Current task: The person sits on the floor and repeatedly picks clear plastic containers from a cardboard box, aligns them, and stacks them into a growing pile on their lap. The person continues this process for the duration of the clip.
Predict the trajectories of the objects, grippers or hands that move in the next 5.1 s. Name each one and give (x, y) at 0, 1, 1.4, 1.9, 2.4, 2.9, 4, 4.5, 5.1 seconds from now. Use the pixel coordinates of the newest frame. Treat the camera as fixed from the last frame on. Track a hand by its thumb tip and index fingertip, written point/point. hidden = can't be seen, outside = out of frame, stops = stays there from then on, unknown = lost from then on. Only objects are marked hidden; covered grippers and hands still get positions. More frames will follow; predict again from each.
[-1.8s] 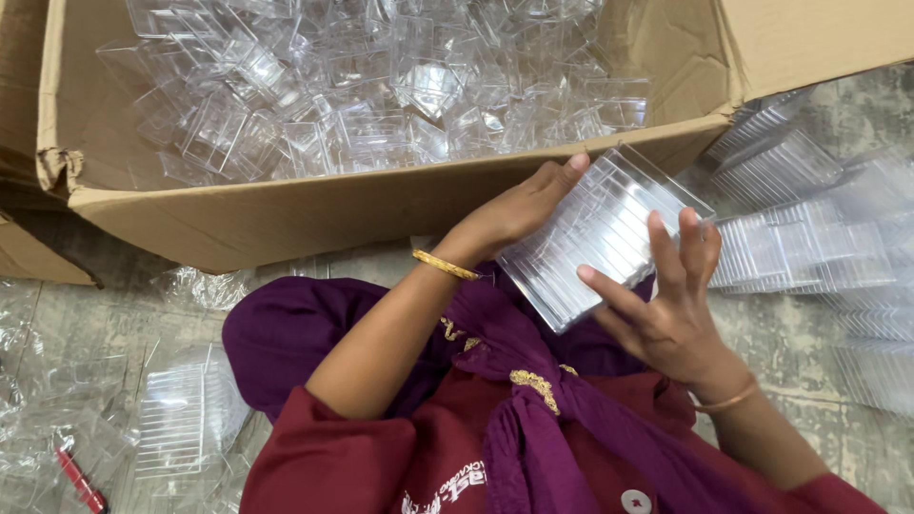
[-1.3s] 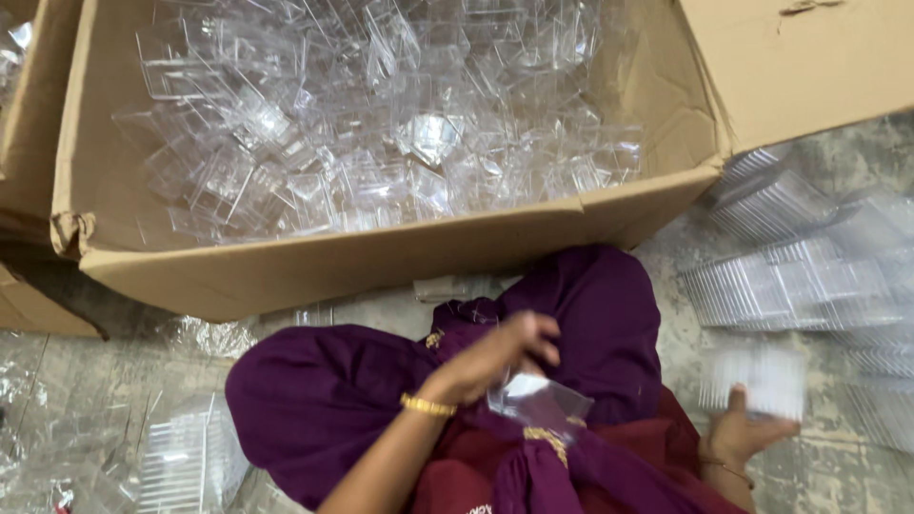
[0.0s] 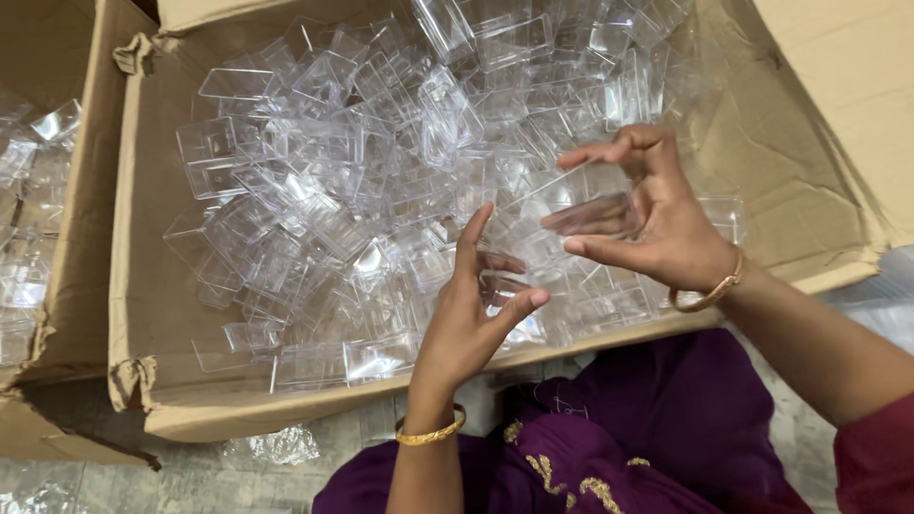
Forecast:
stack of clear plastic containers: (526, 264) (464, 294) (359, 275) (439, 324) (459, 305) (435, 268) (616, 445) (521, 441) (533, 465)
left hand: (547, 290)/(483, 202) (438, 266)/(384, 212) (317, 267)/(306, 264) (419, 271)/(376, 207) (424, 262)/(413, 214) (408, 249)/(399, 237) (610, 419)/(562, 367) (469, 414)/(465, 367) (472, 429)/(481, 410)
right hand: (578, 241)/(599, 173) (474, 252)/(464, 240) (323, 160)/(322, 136) (464, 284)/(460, 280) (467, 274)/(435, 279) (522, 39)/(520, 32) (681, 349)/(666, 346) (499, 341)/(483, 333) (372, 276)/(363, 232)

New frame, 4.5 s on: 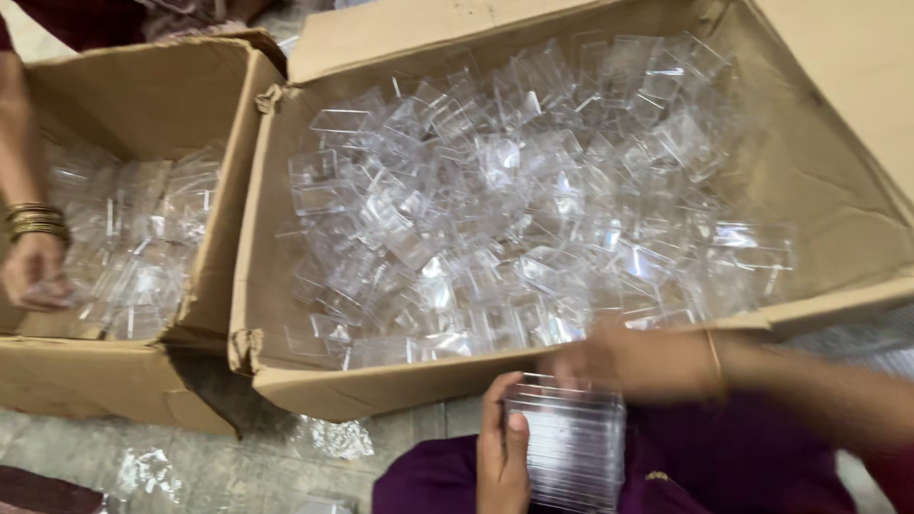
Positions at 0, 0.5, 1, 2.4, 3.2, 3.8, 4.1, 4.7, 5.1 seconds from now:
stack of clear plastic containers: (568, 443) (578, 480) (562, 502) (797, 366) (778, 274) (827, 279) (847, 288) (796, 344) (847, 278)
left hand: (519, 411)/(516, 372) (519, 436)/(527, 423) (512, 446)/(527, 443) (668, 287)/(659, 259) (682, 368)/(609, 298) (585, 258)/(612, 209) (467, 242)/(448, 213) (693, 406)/(673, 288) (474, 199)/(467, 169)
right hand: (550, 342)/(534, 338) (441, 277)/(436, 239) (656, 235)/(621, 209) (786, 418)/(790, 344) (761, 334)/(807, 292) (770, 342)/(796, 293) (769, 344)/(796, 316) (775, 403)/(777, 320) (809, 343)/(835, 327)

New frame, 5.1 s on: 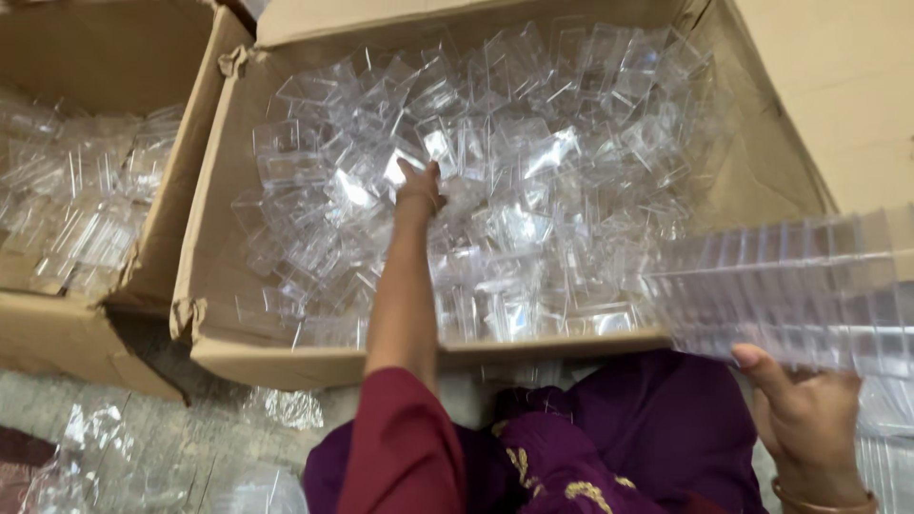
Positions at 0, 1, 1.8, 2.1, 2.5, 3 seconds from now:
stack of clear plastic containers: (785, 293) (801, 365) (893, 342) (723, 343) (656, 422) (491, 385)
left hand: (447, 182)/(443, 151) (652, 230)/(667, 179) (585, 225)/(604, 178) (575, 403)/(587, 334) (582, 504)/(576, 379) (518, 442)/(504, 397)
right hand: (742, 352)/(769, 338) (740, 424)/(768, 384) (818, 375)/(879, 354) (735, 404)/(742, 363) (663, 464)/(663, 395) (652, 263)/(635, 231)

